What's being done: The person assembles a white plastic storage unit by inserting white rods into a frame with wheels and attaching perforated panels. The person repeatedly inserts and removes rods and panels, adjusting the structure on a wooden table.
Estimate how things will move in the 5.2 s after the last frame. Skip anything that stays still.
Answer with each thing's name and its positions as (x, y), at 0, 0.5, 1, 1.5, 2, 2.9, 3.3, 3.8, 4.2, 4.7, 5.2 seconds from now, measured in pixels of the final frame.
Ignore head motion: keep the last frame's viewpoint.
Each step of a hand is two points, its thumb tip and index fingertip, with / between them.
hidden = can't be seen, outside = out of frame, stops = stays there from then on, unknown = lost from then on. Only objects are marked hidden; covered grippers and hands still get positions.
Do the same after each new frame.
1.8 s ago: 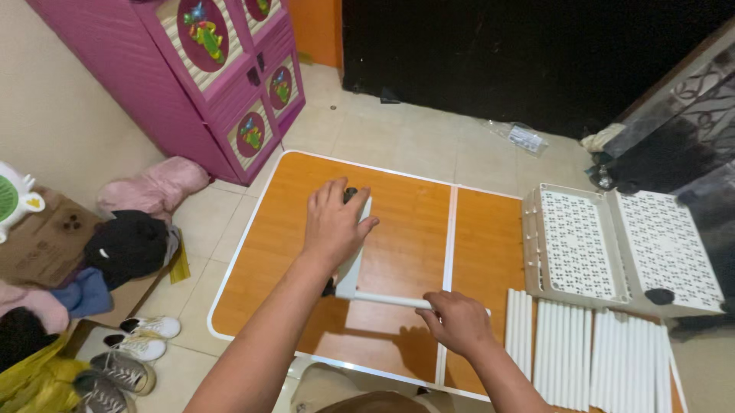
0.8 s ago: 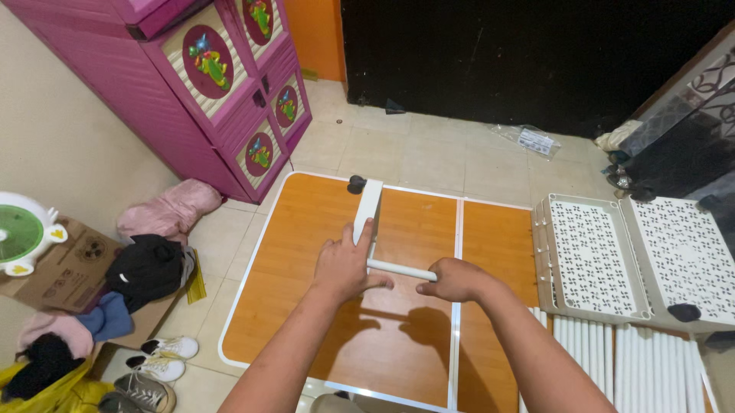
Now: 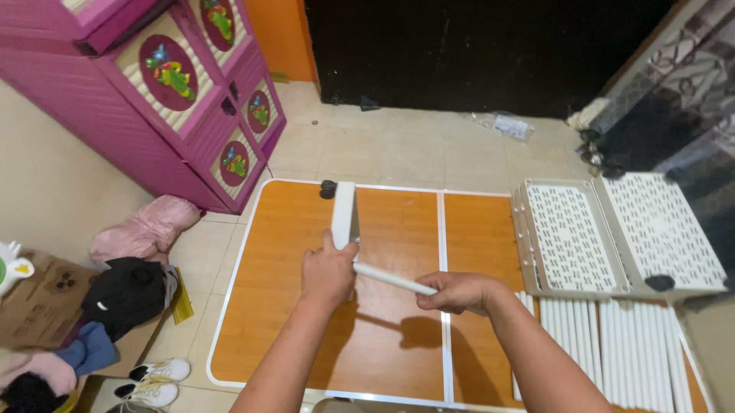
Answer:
white perforated tray with black wheels: (346, 227) (346, 228) (348, 231) (348, 231) (348, 231) (348, 231) (348, 231) (348, 231) (350, 224) (456, 245) (579, 237)
white plastic rod: (416, 287) (434, 294) (468, 312) (500, 339) (510, 341) (513, 331) (502, 338) stops
left hand: (354, 264)/(351, 251) (365, 273)/(356, 224) (452, 304)/(445, 294) (487, 324)/(469, 311) (495, 339)/(478, 319) (493, 353)/(484, 339) (469, 353)/(458, 340) (361, 298)/(322, 286) (357, 272)/(341, 262) (423, 244)/(429, 245) (530, 227)/(527, 224)
right hand: (415, 303)/(424, 304) (420, 313)/(421, 316) (435, 344)/(433, 347) outside outside outside outside (444, 374)/(437, 388) (419, 329)/(417, 334) (525, 321)/(504, 316) (611, 319)/(597, 315)

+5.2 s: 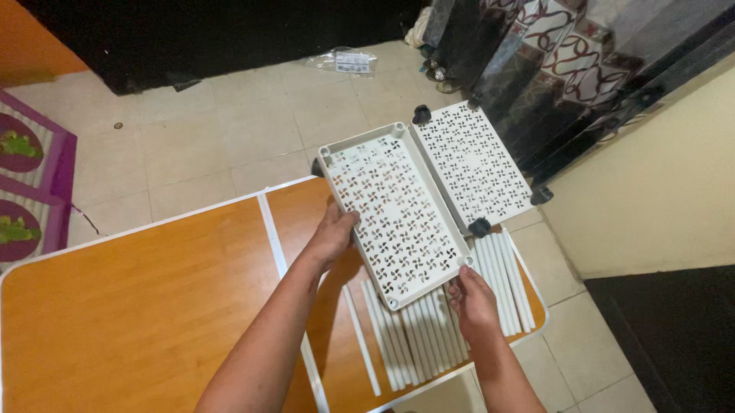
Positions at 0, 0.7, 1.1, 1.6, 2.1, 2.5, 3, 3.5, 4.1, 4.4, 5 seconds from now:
white perforated tray with black wheels: (393, 216) (412, 200) (405, 201) (405, 201) (405, 201) (405, 201) (405, 201) (405, 201) (404, 206) (356, 220) (241, 305)
left hand: (354, 212)/(356, 206) (364, 198)/(360, 194) (350, 219)/(337, 214) (283, 358)/(264, 332) outside/(231, 412) outside/(229, 412) (305, 344)/(287, 312) (376, 260)/(350, 233) (375, 251)/(359, 232) (333, 273)/(314, 250) (197, 343)/(188, 311)
right hand: (464, 267)/(454, 265) (466, 259)/(457, 257) (479, 279)/(459, 279) (340, 367)/(355, 331) outside/(332, 396) outside/(334, 391) (380, 328)/(384, 297) (452, 239)/(470, 214) (461, 233)/(464, 233) (422, 256)/(426, 249) (296, 363)/(305, 341)

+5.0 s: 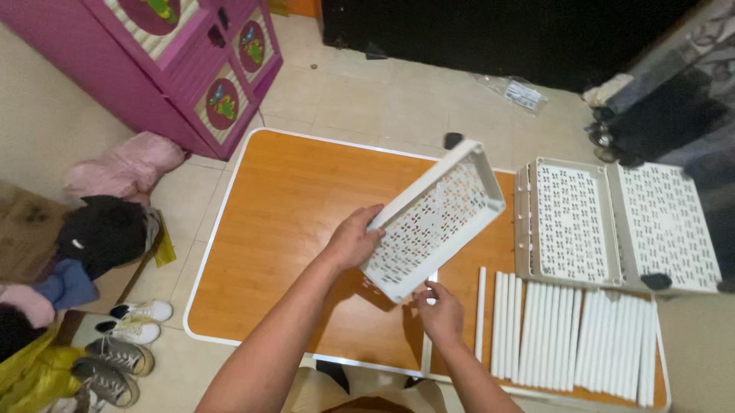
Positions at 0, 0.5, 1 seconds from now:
white perforated tray with black wheels: (434, 221) (419, 237) (411, 246)
left hand: (383, 231)/(383, 205) (380, 232)/(391, 212) (370, 222)/(389, 217)
right hand: (417, 295)/(427, 283) (472, 274)/(495, 256) (456, 276)/(476, 251)

